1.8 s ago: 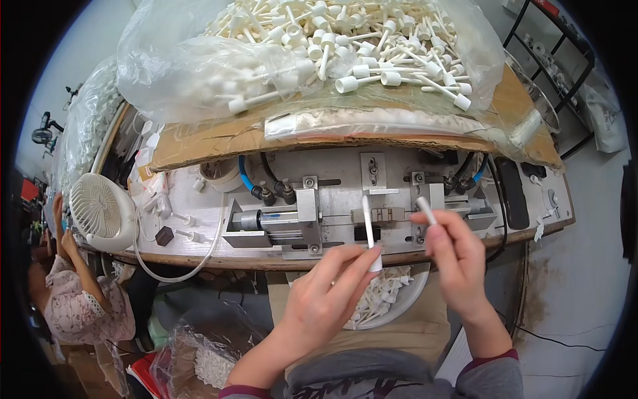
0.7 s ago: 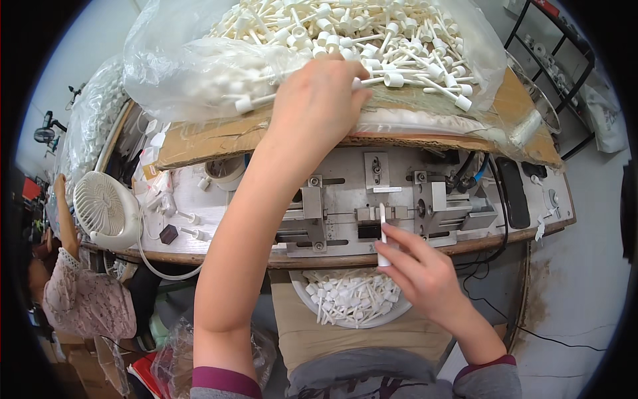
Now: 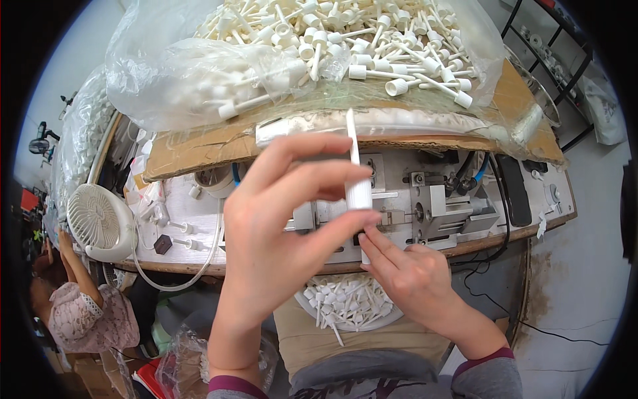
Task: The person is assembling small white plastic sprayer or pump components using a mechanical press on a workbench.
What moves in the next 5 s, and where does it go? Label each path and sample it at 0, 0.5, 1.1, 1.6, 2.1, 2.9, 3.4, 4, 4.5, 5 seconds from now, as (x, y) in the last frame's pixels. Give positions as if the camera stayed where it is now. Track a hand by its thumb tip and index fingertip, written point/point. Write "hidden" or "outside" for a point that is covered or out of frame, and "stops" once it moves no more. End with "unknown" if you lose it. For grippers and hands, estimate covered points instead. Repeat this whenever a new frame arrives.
white plastic nozzle: (356, 165) (360, 242) (368, 207) hidden hidden hidden hidden hidden hidden hidden
white plastic nozzle: hidden hidden hidden (361, 194) (366, 210) (367, 218) (365, 215) (368, 224) (366, 212) hidden
white plastic nozzle: hidden hidden (381, 67) (384, 167) (403, 109) (432, 190) (417, 253) (446, 249) (427, 259) (369, 240)
white plastic nozzle: hidden hidden (405, 58) (413, 166) (442, 146) (458, 253) (457, 292) (473, 301) (454, 309) (459, 315)
left hand: (359, 214)/(357, 171) (356, 279)/(363, 256) (368, 265)/(371, 247) (361, 241)/(358, 192) (370, 263)/(372, 247) (369, 273)/(372, 251) (391, 285)/(393, 248) (365, 277)/(371, 255) (377, 274)/(377, 250) (365, 282)/(376, 258)
right hand: (385, 269)/(373, 243) (425, 88)/(407, 60) (388, 69)/(378, 57) (399, 182)/(390, 162) (415, 111)/(402, 91) (424, 238)/(428, 221) (417, 291)/(427, 281) (436, 266)/(450, 226) (410, 279)/(427, 241) (413, 281)/(417, 253)

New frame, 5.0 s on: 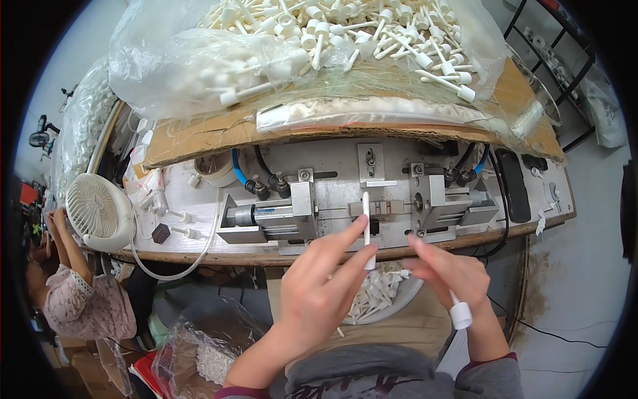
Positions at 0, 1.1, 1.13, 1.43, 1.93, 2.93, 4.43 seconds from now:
white plastic nozzle: (458, 307) (362, 234) (364, 233) (365, 197) hidden hidden hidden
white plastic nozzle: hidden hidden hidden (442, 78) (417, 228) (368, 219) hidden
white plastic nozzle: hidden hidden hidden hidden (432, 224) (422, 240) hidden
left hand: (363, 272)/(375, 247) (366, 273)/(366, 249) (368, 270)/(368, 248) (369, 255)/(371, 237) (390, 261)/(393, 234) (392, 281)/(403, 251) (394, 245)/(373, 187)
right hand: (411, 272)/(416, 243) (463, 89)/(460, 57) (459, 83)/(459, 58) (438, 84)/(449, 80) (431, 207)/(408, 203) (420, 235)/(406, 233) (426, 119)/(422, 84)

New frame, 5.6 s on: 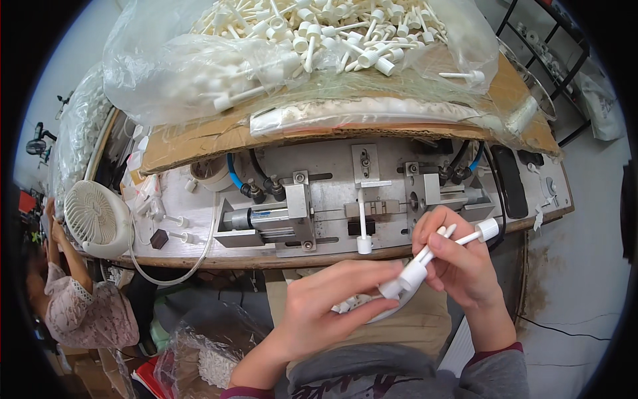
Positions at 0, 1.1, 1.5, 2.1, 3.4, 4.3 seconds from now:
white plastic nozzle: (393, 287) (361, 221) hidden hidden hidden hidden
white plastic nozzle: (424, 261) (415, 275) (358, 233) (359, 206) hidden hidden
white plastic nozzle: (474, 235) (467, 230) (481, 228) (432, 241) hidden hidden
left hand: (392, 308)/(393, 264) (391, 292)/(399, 264) (365, 270)/(366, 247) (366, 255)/(366, 236) (288, 271)/(285, 266) (302, 303)/(297, 289)
right hand: (433, 231)/(421, 233) (421, 247)/(436, 233) (448, 222)/(427, 207) (418, 285)/(434, 252) (335, 323)/(321, 312) (347, 292)/(337, 274)

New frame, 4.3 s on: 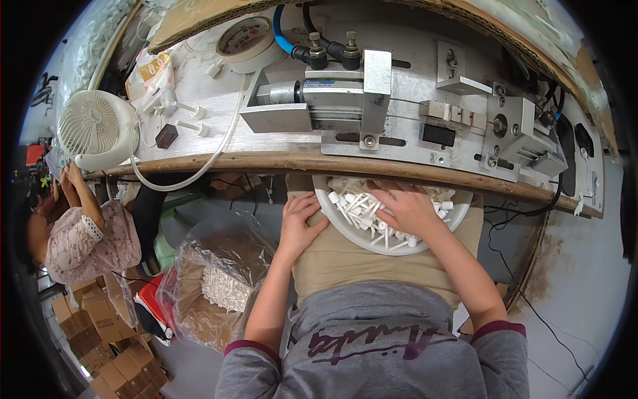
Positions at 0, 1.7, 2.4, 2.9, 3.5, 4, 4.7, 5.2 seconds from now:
white plastic nozzle: hidden outside (454, 124) (438, 107) hidden hidden hidden hidden
white plastic nozzle: hidden outside outside (538, 39) (474, 161) (453, 131) (436, 117) (441, 136)
white plastic nozzle: hidden hidden hidden (516, 5) (420, 180) hidden hidden (401, 239)
left hand: (326, 221)/(323, 204) outside (451, 181)/(469, 147) (432, 177)/(439, 152) (415, 148)/(434, 137) (391, 185)/(405, 163) (407, 244)/(409, 237) (403, 243)/(410, 241)
right hand: (379, 217)/(373, 193) outside (494, 3)/outside (525, 69)/(539, 31) (450, 204)/(468, 171) (443, 177)/(455, 151) (433, 169)/(440, 147) (442, 216)/(448, 191)

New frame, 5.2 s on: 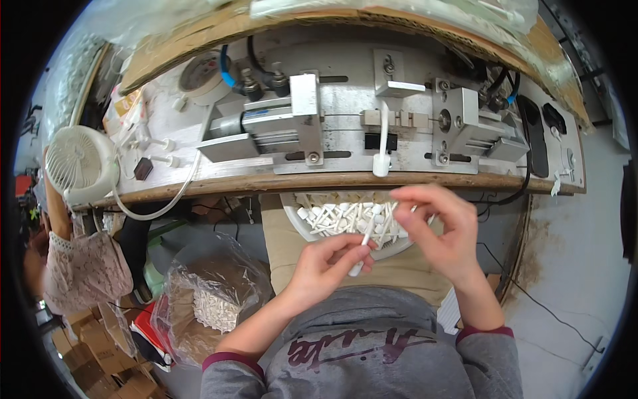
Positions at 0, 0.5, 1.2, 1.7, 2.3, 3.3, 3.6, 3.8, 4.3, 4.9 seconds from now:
white plastic nozzle: (363, 246) (389, 242) (378, 236) (375, 255) (370, 280) (378, 268) (371, 169) (391, 131) (391, 125) (375, 115)
white plastic nozzle: hidden hidden hidden hidden hidden hidden hidden hidden outside (493, 58)
white plastic nozzle: hidden hidden hidden hidden hidden hidden hidden hidden outside (493, 30)
left hand: (365, 250)/(373, 247) (372, 289)/(376, 259) (380, 293)/(382, 268) (361, 243)/(352, 228) (345, 330)/(333, 329) (369, 297)/(373, 283) (377, 224)/(375, 197) (383, 198)/(386, 173) (386, 187)/(388, 162) (379, 182)/(380, 159)
right hand: (393, 219)/(396, 194) (419, 202)/(411, 199) (397, 185)/(385, 203) (355, 163)/(339, 155) (405, 216)/(385, 207) (386, 236)/(367, 237) (468, 46)/(459, 18) outside outside (491, 23)/(472, 32)

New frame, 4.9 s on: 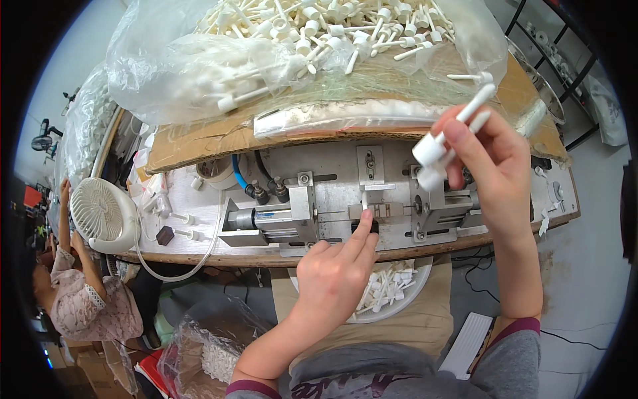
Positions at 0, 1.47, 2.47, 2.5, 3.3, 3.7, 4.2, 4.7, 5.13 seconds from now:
white plastic nozzle: (451, 155) (365, 202) hidden hidden hidden hidden hidden hidden hidden
white plastic nozzle: (452, 127) (424, 236) (364, 204) (364, 205) (364, 204) hidden hidden hidden hidden
white plastic nozzle: hidden hidden hidden hidden (418, 74) (375, 262) (343, 261) (361, 295) (348, 292)
white plastic nozzle: hidden hidden hidden hidden hidden hidden (552, 176) (537, 172) (529, 195)
left hand: (370, 258)/(370, 240) (366, 263)/(367, 242) (371, 264)/(374, 242) (371, 266)/(374, 244) (380, 264)/(375, 222) (399, 261)/(403, 220) (339, 267)/(346, 280) (361, 275)/(358, 298) (383, 278)/(404, 274)
right hand: (449, 124)/(435, 131) (434, 222)/(435, 214) (405, 57)/(401, 54) (406, 56)/(402, 54) (442, 78)/(432, 72) (413, 241)/(406, 231) (556, 196)/(553, 186) (533, 176)/(538, 173) (525, 214)/(531, 192)

